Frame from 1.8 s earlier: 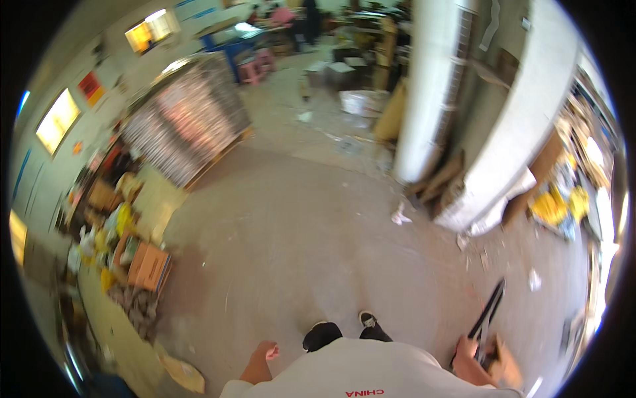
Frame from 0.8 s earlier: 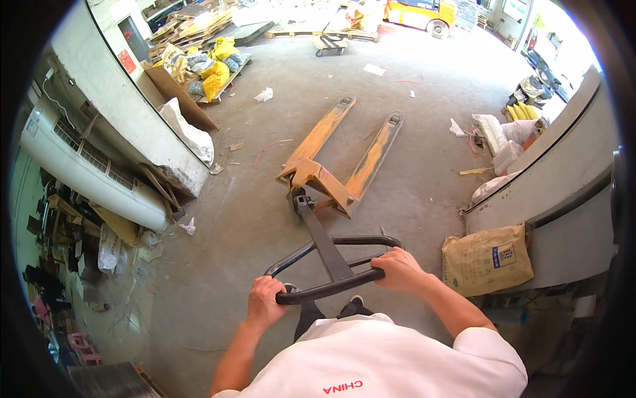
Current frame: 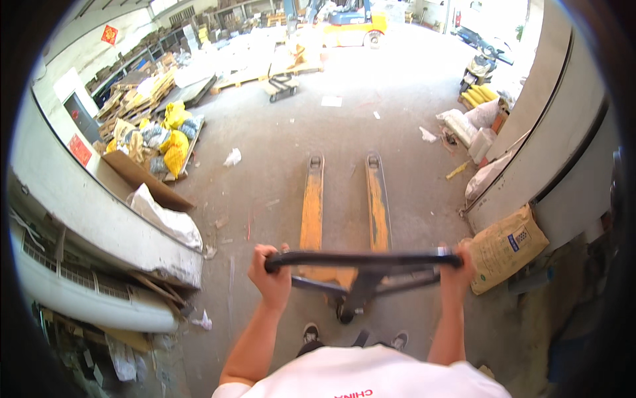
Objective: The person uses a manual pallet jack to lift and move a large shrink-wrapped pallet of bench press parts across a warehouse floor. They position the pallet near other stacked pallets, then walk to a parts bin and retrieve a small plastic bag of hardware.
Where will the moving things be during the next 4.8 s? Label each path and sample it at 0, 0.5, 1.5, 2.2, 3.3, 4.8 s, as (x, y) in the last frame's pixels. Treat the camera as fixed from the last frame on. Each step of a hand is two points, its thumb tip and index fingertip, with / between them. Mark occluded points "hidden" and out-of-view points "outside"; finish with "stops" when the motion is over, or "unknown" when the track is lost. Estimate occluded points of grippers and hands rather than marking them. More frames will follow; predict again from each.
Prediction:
orange manual pallet jack with black handle: (343, 279) (305, 215) (459, 151) (454, 100) (441, 50) (388, 19)
left hand: (282, 247)/(273, 255) (302, 155)/(296, 156) (424, 104)/(421, 106) (449, 78)/(446, 75) (421, 40)/(420, 40) (380, 18)/(381, 19)
right hand: (442, 246)/(455, 260) (356, 271)/(369, 275) (497, 144)/(503, 143) (493, 91)/(495, 92) (453, 46)/(455, 46) (382, 11)/(384, 12)

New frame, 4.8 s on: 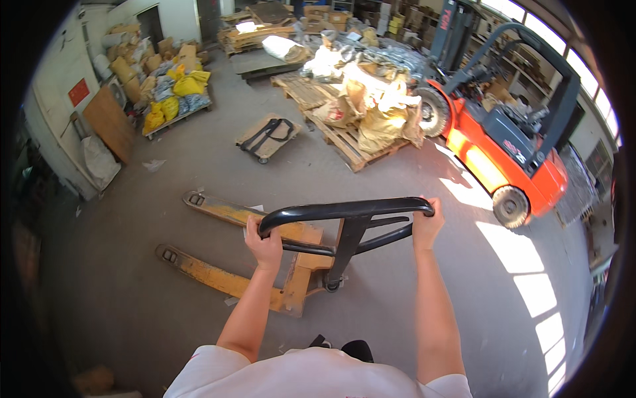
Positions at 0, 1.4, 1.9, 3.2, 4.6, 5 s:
orange manual pallet jack with black handle: (311, 261) (223, 80) (191, 63) (80, 132) (25, 194) (20, 197)
left hand: (270, 218)/(264, 225) (173, 98)/(173, 100) (164, 83)/(163, 83) (67, 146)/(66, 146) (18, 204)/(18, 205) unknown
right hand: (419, 195)/(425, 208) (230, 56)/(235, 54) (191, 48)/(195, 46) (82, 113)/(83, 112) (26, 175)/(26, 173) (19, 183)/(19, 182)

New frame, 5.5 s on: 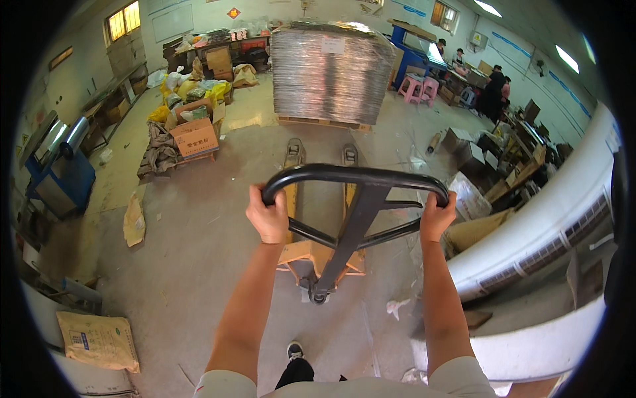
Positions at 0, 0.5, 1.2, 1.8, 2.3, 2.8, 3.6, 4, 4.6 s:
orange manual pallet jack with black handle: (318, 254) (340, 133) (348, 80) (325, 54) (326, 52) (325, 52) (331, 51) (332, 56) (330, 58)
left hand: (277, 188)/(269, 189) (292, 90)/(287, 90) (308, 56)/(304, 56) (306, 43)/(304, 43) (308, 42)/(306, 42) (304, 43)/(301, 42) (304, 69)/(304, 66) (314, 80)/(310, 79) (309, 87)/(306, 83)
right hand: (435, 192)/(441, 195) (396, 106)/(401, 106) (376, 60)/(379, 61) (362, 47)/(364, 48) (363, 47)/(365, 47) (359, 45)/(361, 46) (354, 69)/(356, 70) (339, 84)/(344, 86) (336, 88)/(342, 88)

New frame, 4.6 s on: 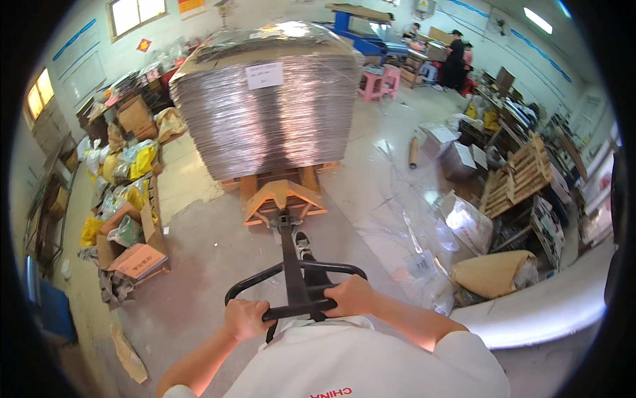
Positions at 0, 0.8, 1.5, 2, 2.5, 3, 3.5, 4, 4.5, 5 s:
orange manual pallet jack with black handle: (283, 196) (260, 201) (258, 182) (251, 177) (241, 147) (247, 116) (267, 87) (263, 149) (260, 168) (276, 199)
left hand: (273, 322)/(262, 317) (254, 313)/(242, 306) (257, 291)/(245, 285) (232, 157)/(223, 150) (229, 91)/(218, 84) (235, 65)/(226, 60) (244, 52)/(237, 47) (255, 243)/(248, 238) (264, 289)/(257, 286) (280, 316)/(274, 313)
right hand: (326, 314)/(337, 303) (311, 312)/(322, 301) (314, 287)/(320, 273) (284, 154)/(296, 147) (281, 79)/(286, 72) (277, 57)/(281, 51) (284, 45)/(286, 40) (319, 222)/(321, 221) (314, 285)/(321, 281) (327, 304)/(330, 299)

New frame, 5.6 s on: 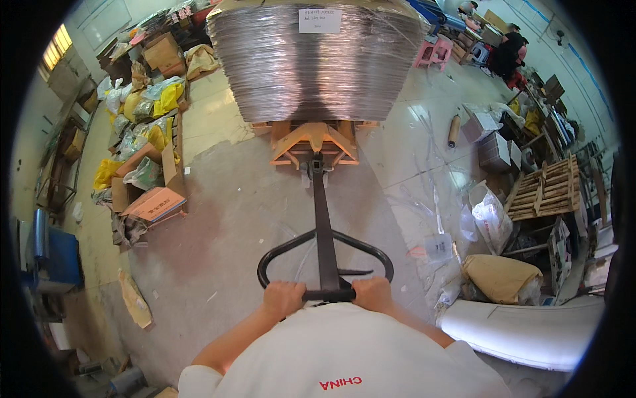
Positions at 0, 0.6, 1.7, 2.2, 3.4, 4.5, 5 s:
orange manual pallet jack with black handle: (314, 139) (323, 161) (292, 101) (300, 107) (348, 150) (341, 159) (339, 154)
left hand: (303, 297)/(296, 296) (309, 288)/(301, 285) (283, 201)/(270, 194) (306, 214)/(292, 207) (331, 277)/(325, 274) (325, 280)/(317, 279) (320, 283)/(312, 278)
right hand: (352, 294)/(360, 293) (357, 287)/(367, 284) (343, 210)/(353, 204) (357, 213)/(370, 208) (376, 269)/(381, 268) (369, 275)/(377, 274) (368, 274)/(375, 272)

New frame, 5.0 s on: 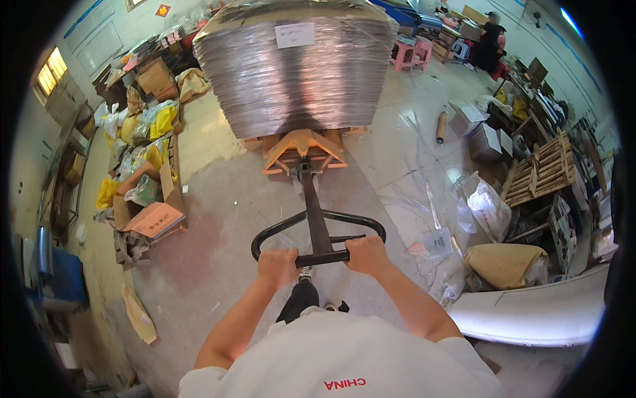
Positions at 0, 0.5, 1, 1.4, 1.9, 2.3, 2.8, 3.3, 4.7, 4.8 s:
orange manual pallet jack with black handle: (303, 146) (312, 151) (311, 144) (306, 160) (299, 157) (300, 153) (308, 145) (307, 149) (290, 143) (289, 135)
left hand: (299, 271)/(291, 266) (293, 250)/(284, 243) (295, 276)/(287, 270) (295, 286)/(287, 279) (285, 208)/(276, 199) (297, 296)/(291, 291) (290, 278)/(283, 275) (274, 196)/(266, 188) (267, 151)/(260, 159) (273, 208)/(267, 215)
right hand: (347, 259)/(353, 256) (342, 241)/(347, 234) (344, 267)/(347, 263) (341, 275)/(344, 272) (338, 200)/(342, 194) (341, 289)/(344, 285) (339, 269)/(342, 268) (327, 191)/(335, 183) (323, 170)/(327, 161) (328, 217)/(332, 212)

